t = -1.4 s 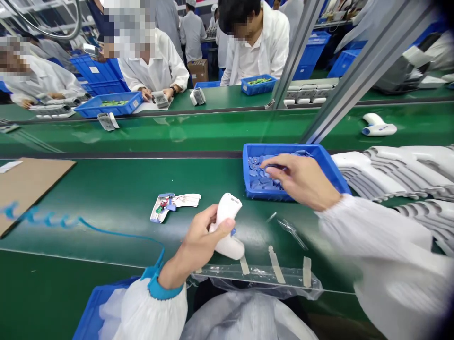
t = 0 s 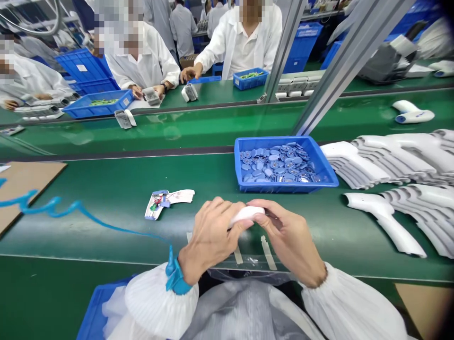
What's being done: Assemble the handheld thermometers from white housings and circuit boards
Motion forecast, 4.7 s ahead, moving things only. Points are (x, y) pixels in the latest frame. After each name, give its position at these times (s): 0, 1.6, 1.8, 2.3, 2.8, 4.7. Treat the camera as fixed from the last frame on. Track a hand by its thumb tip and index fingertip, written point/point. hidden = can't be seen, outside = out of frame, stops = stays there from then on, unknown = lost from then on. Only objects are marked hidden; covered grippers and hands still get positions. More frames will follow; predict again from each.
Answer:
white handheld thermometer: (246, 214) (257, 248) (241, 257) (171, 117) (259, 121) (259, 121)
thermometer body with circuit board: (166, 200) (166, 200) (166, 200) (166, 200) (166, 201) (242, 228)
white housing half shell: (383, 213) (383, 213) (383, 213) (383, 213) (383, 213) (304, 225)
left hand: (244, 217)/(242, 215) (270, 246)/(253, 251) (245, 223)/(231, 248) (171, 127)/(172, 144) (169, 200)/(158, 199) (238, 208)/(243, 225)
right hand: (256, 212)/(250, 207) (248, 266)/(242, 259) (235, 266)/(237, 272) (268, 233)/(265, 216) unknown

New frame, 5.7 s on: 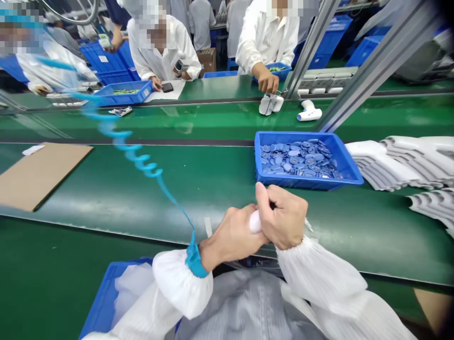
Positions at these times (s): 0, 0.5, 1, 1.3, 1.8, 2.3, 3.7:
thermometer body with circuit board: (254, 221) (244, 200) (233, 191) (240, 203) (247, 200) (257, 184) (258, 219)
white housing half shell: (255, 223) (237, 209) (234, 197) (236, 209) (244, 206) (256, 192) (258, 227)
left hand: (269, 233)/(263, 223) (239, 217)/(230, 214) (234, 207)/(229, 202) (245, 192)/(243, 204) (255, 196)/(249, 201) (262, 198)/(257, 195) (248, 194)/(238, 215)
right hand: (263, 185)/(269, 213) (266, 166)/(264, 179) (257, 151)/(259, 148) (255, 147)/(259, 146) (256, 147)/(256, 149) (279, 177)/(269, 175) (257, 231)/(250, 227)

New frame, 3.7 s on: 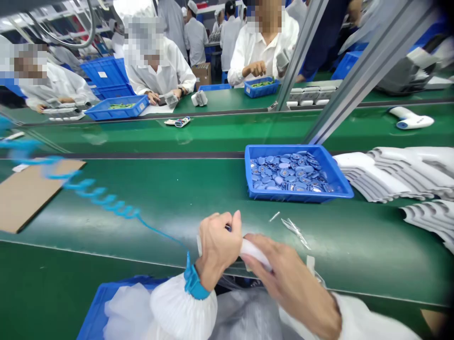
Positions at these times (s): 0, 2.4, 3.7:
thermometer body with circuit board: (243, 245) outside outside
thermometer body with circuit board: (178, 122) (207, 118) (257, 227)
small clear plastic strip: hidden (302, 224) (269, 218)
left hand: (239, 211)/(228, 234) (203, 126)/(197, 126) (251, 232)/(246, 232)
right hand: (247, 251)/(241, 247) (315, 223)/(305, 223) (281, 218)/(284, 232)

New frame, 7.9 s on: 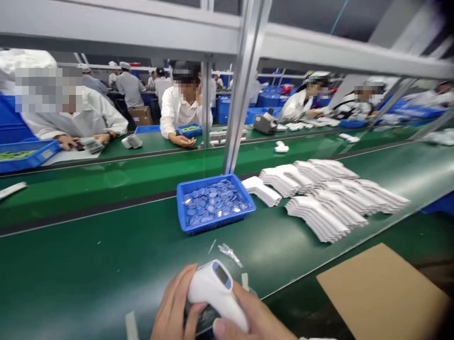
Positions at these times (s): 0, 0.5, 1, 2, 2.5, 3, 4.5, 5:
thermometer body with circuit board: (221, 280) (211, 296) (192, 292) (192, 309) (196, 292) (199, 277) hidden (123, 255)
white housing half shell: (211, 293) (204, 309) (188, 303) (192, 314) (194, 298) (197, 285) hidden hidden
thermometer body with circuit board: (10, 192) (10, 192) (10, 192) (10, 192) (10, 192) (10, 192) hidden (120, 238)
small blue oval cap: hidden hidden hidden hidden hidden hidden (220, 222) (212, 262)
left hand: (196, 296)/(195, 272) (201, 307)/(196, 278) (201, 310)/(206, 302) (204, 297)/(202, 288) (209, 292)/(211, 281) (210, 286)/(205, 268) unknown
right hand: (216, 328)/(210, 281) (214, 327)/(208, 293) (176, 266)/(192, 291) (175, 256)/(190, 285) (179, 256)/(194, 278) (183, 251)/(195, 273) (217, 221)/(220, 219) (213, 263)/(210, 256)

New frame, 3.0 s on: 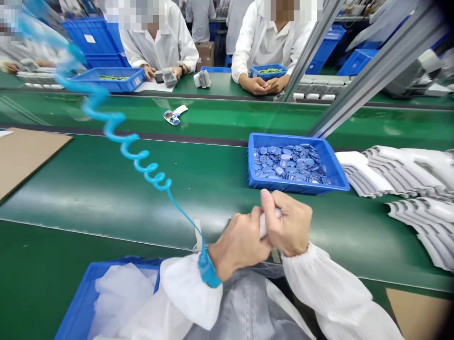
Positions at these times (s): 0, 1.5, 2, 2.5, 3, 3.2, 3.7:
thermometer body with circuit board: (268, 221) hidden (197, 177) (243, 214) (253, 214) (253, 218) (250, 235)
thermometer body with circuit board: (175, 114) hidden (205, 160) (193, 172) stops
small blue oval cap: hidden (306, 182) (282, 215) (264, 213) (269, 215) hidden hidden
right hand: (264, 193)/(269, 216) (310, 180)/(301, 180) (289, 216)/(275, 209) (263, 214)/(253, 202) (262, 218)/(253, 201) (260, 224)/(254, 216) (250, 247)/(246, 237)

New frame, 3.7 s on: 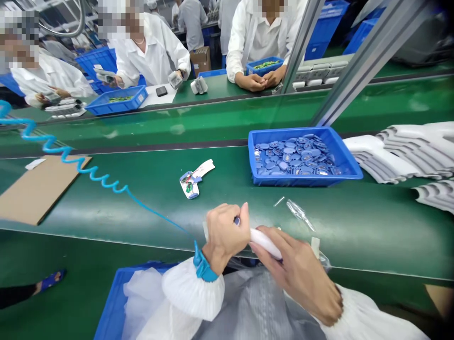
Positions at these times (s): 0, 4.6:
thermometer body with circuit board: (255, 236) (309, 114)
left hand: (246, 207)/(236, 230) (200, 182)/(195, 180)
right hand: (255, 248)/(251, 239) (295, 214)/(293, 198)

